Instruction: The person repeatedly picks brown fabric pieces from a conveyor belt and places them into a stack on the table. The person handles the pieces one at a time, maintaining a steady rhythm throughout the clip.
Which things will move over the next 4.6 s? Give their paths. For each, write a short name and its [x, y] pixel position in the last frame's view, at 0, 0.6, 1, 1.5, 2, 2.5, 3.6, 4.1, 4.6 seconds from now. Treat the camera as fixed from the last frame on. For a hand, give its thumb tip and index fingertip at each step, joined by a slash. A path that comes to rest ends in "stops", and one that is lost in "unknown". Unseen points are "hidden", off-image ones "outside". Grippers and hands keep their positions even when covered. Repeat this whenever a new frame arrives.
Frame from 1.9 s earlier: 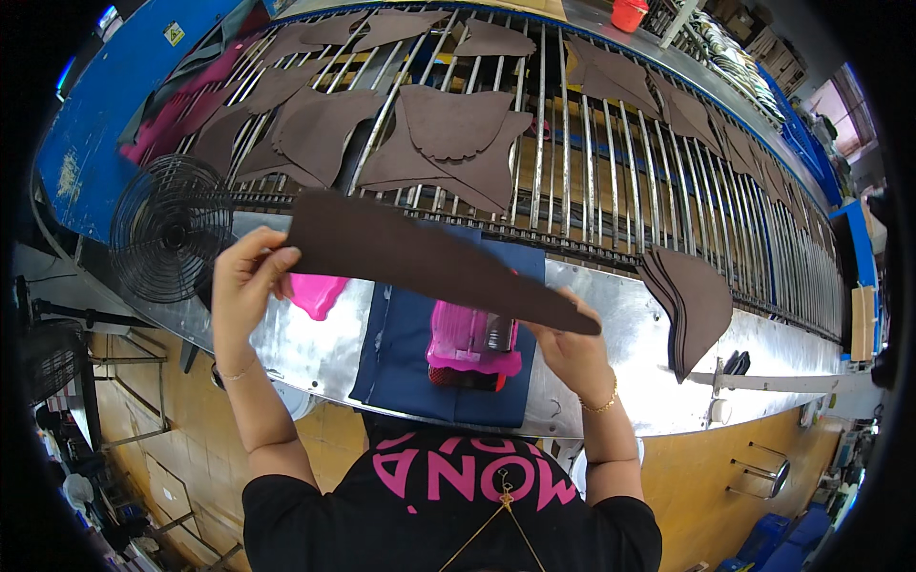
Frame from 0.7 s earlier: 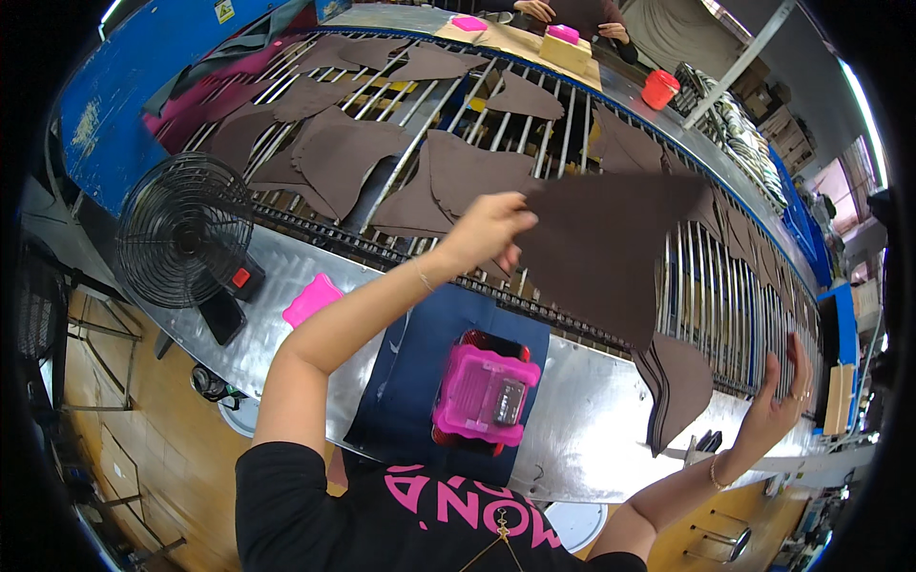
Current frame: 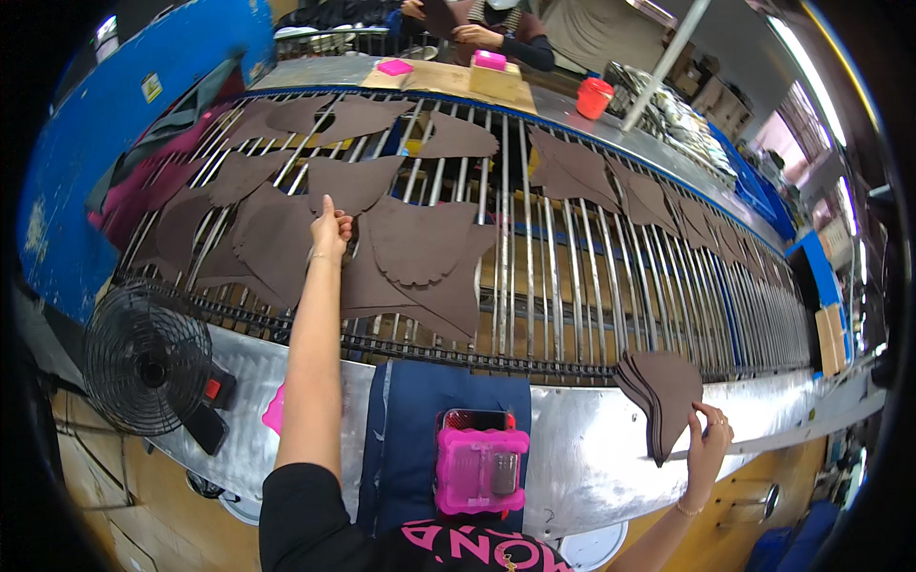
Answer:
brown scalloped fabric piece: [351, 183] [334, 194] stops
brown scalloped fabric piece: [670, 393] [658, 380] [680, 361] [488, 328] [458, 433] [654, 442] [540, 304] stops
brown scalloped fabric piece: hidden hidden hidden [680, 447] [680, 447] [680, 447] [672, 394] [733, 363] [496, 324]
left hand: [325, 195]/[339, 212] [310, 313]/[321, 339] [361, 369]/[365, 384] [328, 409]/[330, 392] [337, 451]/[330, 440] [551, 458]/[550, 443] [398, 411]/[393, 384] [432, 410]/[413, 369] [319, 406]/[317, 391]
right hand: [694, 414]/[697, 406] [657, 416]/[674, 427] [694, 409]/[698, 398] [558, 445]/[562, 427] [537, 464]/[532, 449] [671, 466]/[666, 460] [663, 421]/[683, 428] [724, 408]/[732, 392] [543, 446]/[551, 421]

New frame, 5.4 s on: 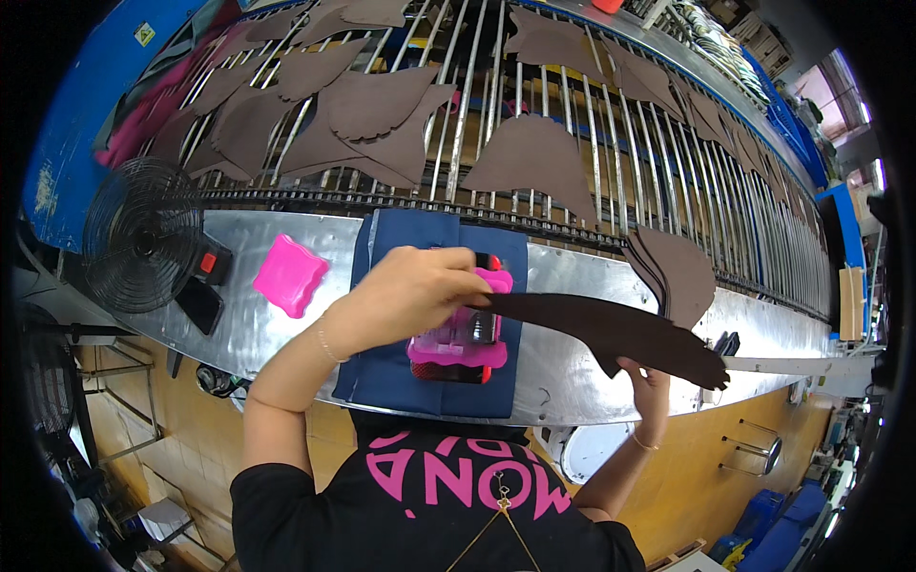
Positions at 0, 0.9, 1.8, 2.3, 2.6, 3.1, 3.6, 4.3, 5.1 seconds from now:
brown scalloped fabric piece: [608, 332] [523, 122] [421, 161] stops
brown scalloped fabric piece: [680, 275] [680, 275] [678, 278] [712, 168] [524, 115] [442, 269] [622, 366] [511, 114] [475, 122]
brown scalloped fabric piece: hidden hidden hidden hidden [685, 282] [685, 282] [685, 282] [685, 282] [676, 266]
left hand: [470, 299]/[483, 291] [306, 219]/[262, 168] [343, 215]/[316, 162] [414, 208]/[401, 146] [338, 192]/[346, 187] [312, 266]/[311, 257] [518, 306]/[522, 300] [604, 127]/[628, 103] [324, 214]/[321, 210]
right hand: [618, 364]/[621, 353] [538, 163]/[547, 152] [680, 317]/[699, 323] [719, 278]/[739, 244] [574, 274]/[575, 248] [540, 320]/[531, 306] [643, 390]/[647, 384] [563, 185]/[561, 189] [671, 269]/[685, 278]

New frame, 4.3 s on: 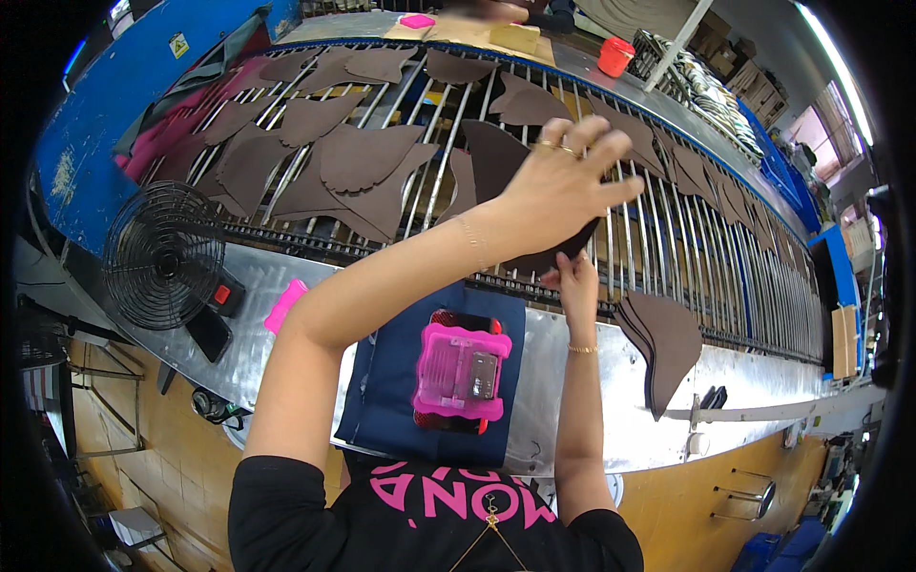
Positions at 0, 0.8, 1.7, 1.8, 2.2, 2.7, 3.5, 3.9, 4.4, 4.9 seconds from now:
brown scalloped fabric piece: [515, 186] [471, 187] stops
brown scalloped fabric piece: [668, 340] [662, 326] [614, 243] [559, 246] [400, 292] [536, 372] [636, 335] [514, 156] [412, 130] [400, 124]
brown scalloped fabric piece: hidden hidden hidden [663, 353] [663, 353] [663, 353] [663, 353] [663, 353] [663, 353] [678, 335]
left hand: [597, 206]/[619, 184] [339, 268]/[335, 263] [430, 276]/[406, 218] [413, 275]/[405, 236] [271, 285]/[270, 277] [405, 333]/[411, 327] [584, 310]/[594, 286] [464, 168]/[462, 161] [372, 129]/[371, 148] [332, 184]/[337, 191]
right hand: [559, 253]/[557, 256] [659, 329]/[672, 336] [657, 325]/[668, 316] [607, 325]/[625, 309] [497, 357]/[489, 337] [579, 400]/[569, 385] [708, 331]/[706, 318] [725, 295]/[745, 270] [682, 381]/[694, 371] [658, 377]/[672, 389]

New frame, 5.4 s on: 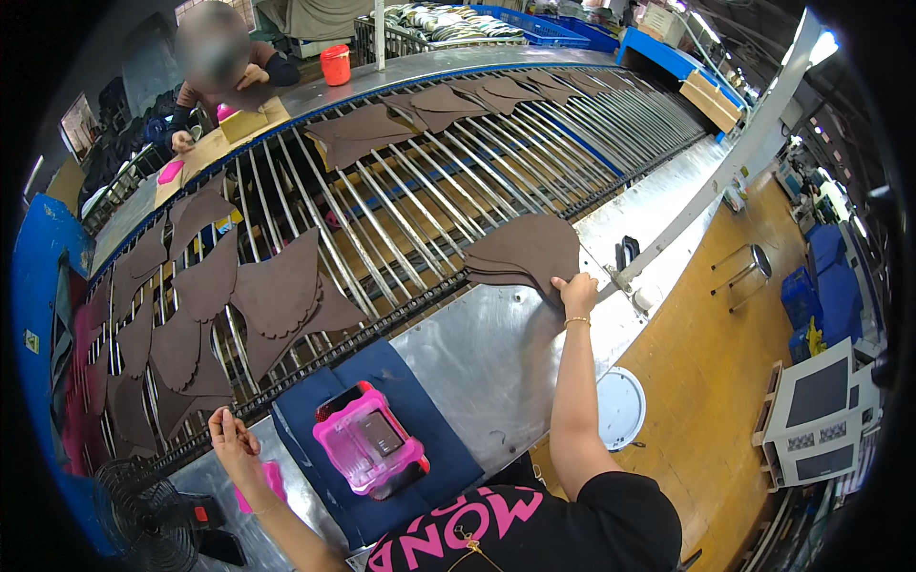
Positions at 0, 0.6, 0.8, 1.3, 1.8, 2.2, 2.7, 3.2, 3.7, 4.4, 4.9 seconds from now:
brown scalloped fabric piece: [532, 249] [506, 206] [353, 246] [250, 435] [312, 459] [495, 391] [476, 273] [292, 280] [269, 304] stops
brown scalloped fabric piece: hidden hidden [532, 258] [532, 258] [532, 258] [532, 258] [532, 258] [532, 258] [528, 249] [337, 252] [276, 417]
left hand: [222, 412]/[223, 409] [234, 399]/[234, 391] [256, 375]/[243, 358] [187, 487]/[178, 475] [265, 493]/[264, 501] [368, 446]/[369, 436] [413, 279]/[405, 263] [265, 302]/[264, 303] [234, 349]/[221, 345] [280, 364]/[262, 337] [198, 491]/[196, 488]
right hand: [553, 281]/[578, 281] [539, 249]/[538, 234] [458, 282]/[452, 264] [365, 428]/[363, 414] [422, 408]/[407, 402] [544, 367]/[534, 360] [586, 255]/[582, 243] [581, 267]/[596, 258] [562, 282]/[583, 275] [466, 286]/[459, 274] [374, 422]/[362, 414]

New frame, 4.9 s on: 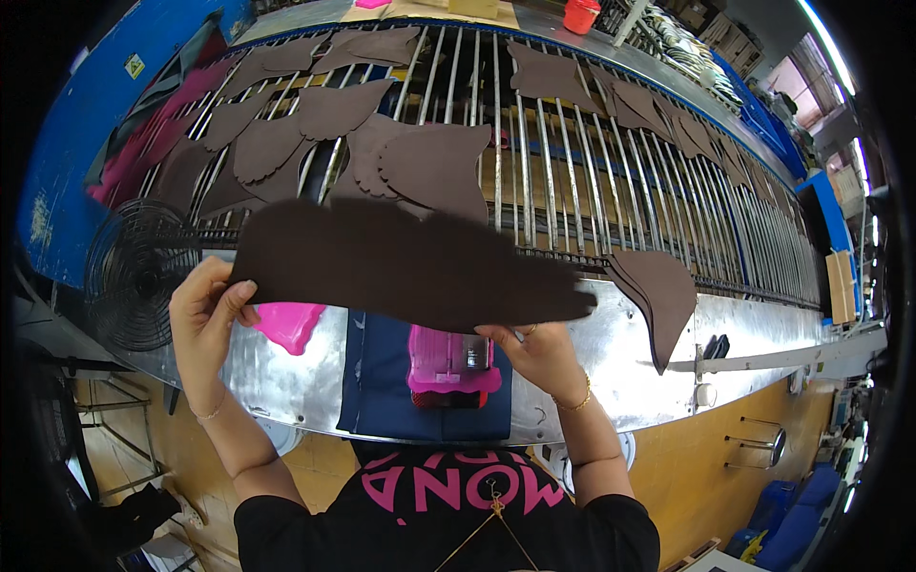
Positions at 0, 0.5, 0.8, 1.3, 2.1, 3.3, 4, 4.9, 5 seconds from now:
brown scalloped fabric piece: [408, 266] [564, 342] [674, 302] [578, 184] [530, 193] stops
brown scalloped fabric piece: [660, 296] [660, 296] [660, 296] [660, 296] [664, 294] [681, 219] [406, 313] [670, 273] [619, 198]
left hand: [251, 284]/[251, 279] [424, 326]/[430, 318] [515, 322]/[523, 306] [366, 266]/[372, 236] [361, 273]/[362, 254] [425, 265]/[422, 219] [280, 311]/[281, 304] [528, 226]/[530, 192] [422, 198]/[415, 163]
right hand: [487, 333]/[483, 318] [583, 366]/[583, 358] [676, 352]/[675, 347] [602, 220]/[605, 213] [658, 335]/[671, 347] [682, 311]/[683, 302] [504, 340]/[495, 330] [691, 324]/[692, 316] [642, 257]/[643, 266]

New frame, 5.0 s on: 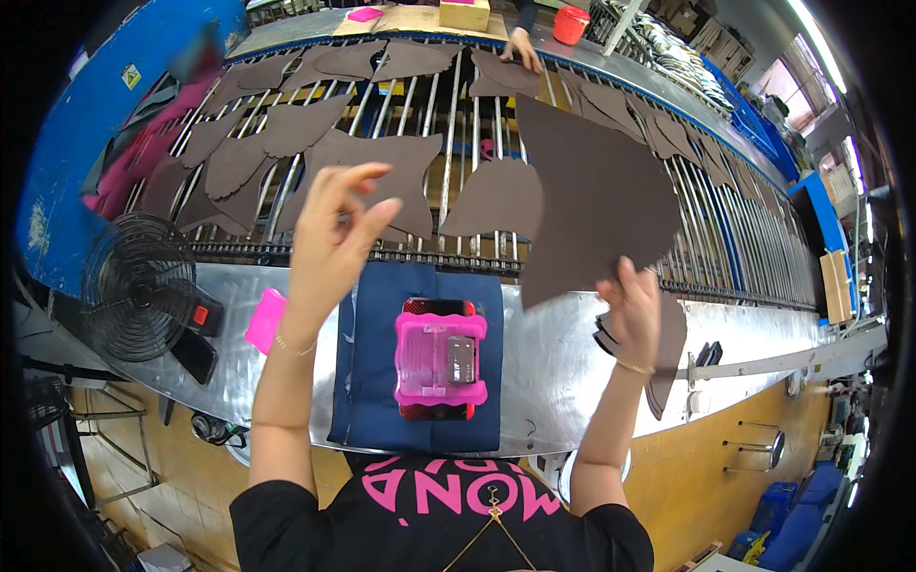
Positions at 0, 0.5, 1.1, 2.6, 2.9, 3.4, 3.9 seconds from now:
brown scalloped fabric piece: [594, 200] [493, 172] [522, 178] stops
brown scalloped fabric piece: [667, 343] [667, 343] [661, 323] [456, 188] [436, 202] [384, 254] [407, 207]
left hand: [396, 207]/[389, 172] [285, 271]/[276, 249] [332, 254]/[325, 225] [305, 277]/[310, 267] [292, 290]/[293, 276] [274, 290]/[275, 277] [244, 288]/[247, 278]
right hand: [628, 260]/[629, 270] [522, 197]/[523, 203] [655, 370]/[675, 375] [527, 299]/[537, 275] [523, 315]/[529, 288] [510, 340]/[512, 321] [484, 337]/[506, 335]

